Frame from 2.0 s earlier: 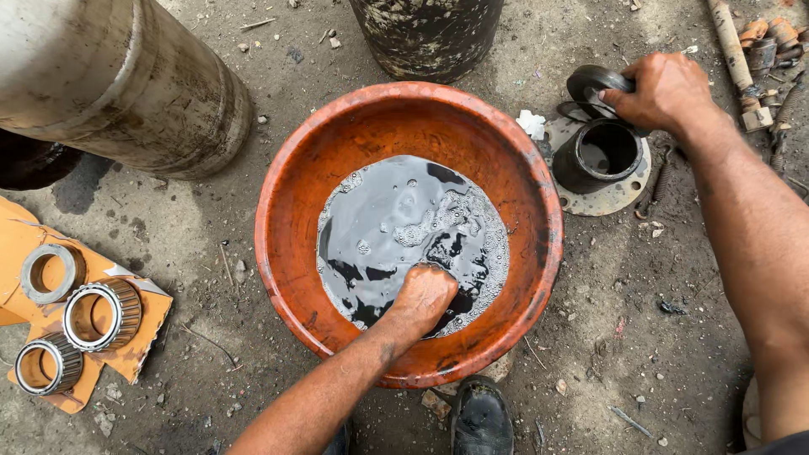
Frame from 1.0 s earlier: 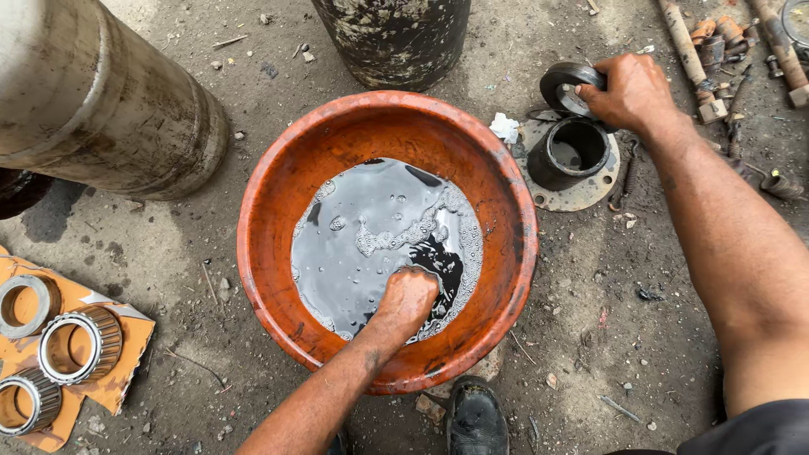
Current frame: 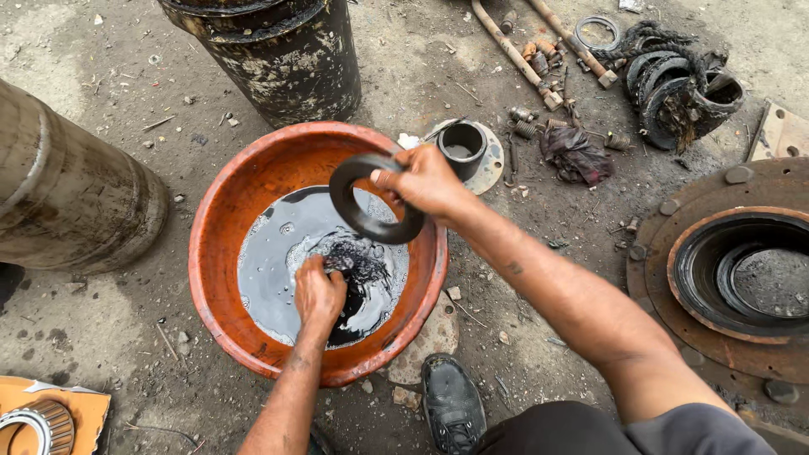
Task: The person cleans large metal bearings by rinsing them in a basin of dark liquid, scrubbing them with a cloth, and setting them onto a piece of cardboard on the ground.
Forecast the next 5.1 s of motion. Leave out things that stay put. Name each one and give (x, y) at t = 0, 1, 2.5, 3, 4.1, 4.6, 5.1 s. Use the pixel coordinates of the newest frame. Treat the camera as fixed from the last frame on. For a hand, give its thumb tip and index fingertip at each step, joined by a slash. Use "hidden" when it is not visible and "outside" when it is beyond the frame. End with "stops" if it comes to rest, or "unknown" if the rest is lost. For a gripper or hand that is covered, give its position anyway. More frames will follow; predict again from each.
dark metal ring: (375, 198) (351, 256) (357, 263) (361, 269) (346, 260) (343, 261) (325, 263)
dark green scrubbing cloth: hidden (343, 235) (338, 235) (321, 237) (320, 247) hidden hidden
left hand: (341, 275)/(326, 259) (319, 246)/(333, 246) (321, 234)/(327, 232) (337, 257)/(350, 239) (321, 252)/(321, 234) (318, 268)/(317, 265) (302, 280)/(292, 278)
right hand: (375, 179)/(377, 182) (340, 259)/(352, 249) (351, 265)/(348, 253) (361, 259)/(362, 254) (348, 262)/(345, 256) (337, 264)/(334, 250) (323, 266)/(317, 254)

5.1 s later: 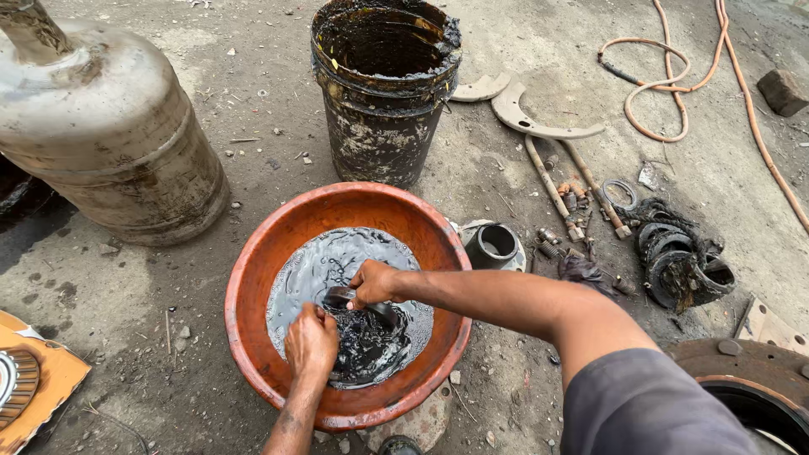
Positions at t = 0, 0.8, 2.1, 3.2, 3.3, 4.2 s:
dark metal ring: (355, 307) (338, 301) (337, 318) (324, 313) (320, 312) (330, 326)
dark green scrubbing cloth: hidden hidden (345, 298) (316, 284) (322, 285) (316, 294)
left hand: (334, 317)/(325, 313) (330, 305)/(321, 311) (307, 290)/(332, 321) (297, 290)/(320, 316) (292, 290)/(312, 325) (301, 291)/(327, 325)
right hand: (354, 310)/(349, 297) (380, 327)/(399, 304) (366, 309)/(347, 278) (347, 307)/(311, 286) (343, 299)/(318, 279) (347, 323)/(316, 303)

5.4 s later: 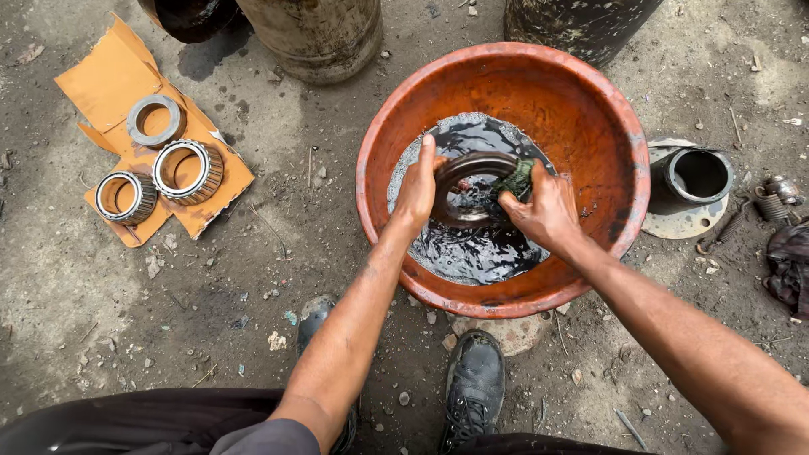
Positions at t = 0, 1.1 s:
dark metal ring: (478, 190) (435, 195)
left hand: (419, 140)/(464, 171) (394, 165)/(426, 179)
right hand: (507, 194)/(522, 184) (507, 220)/(488, 207)

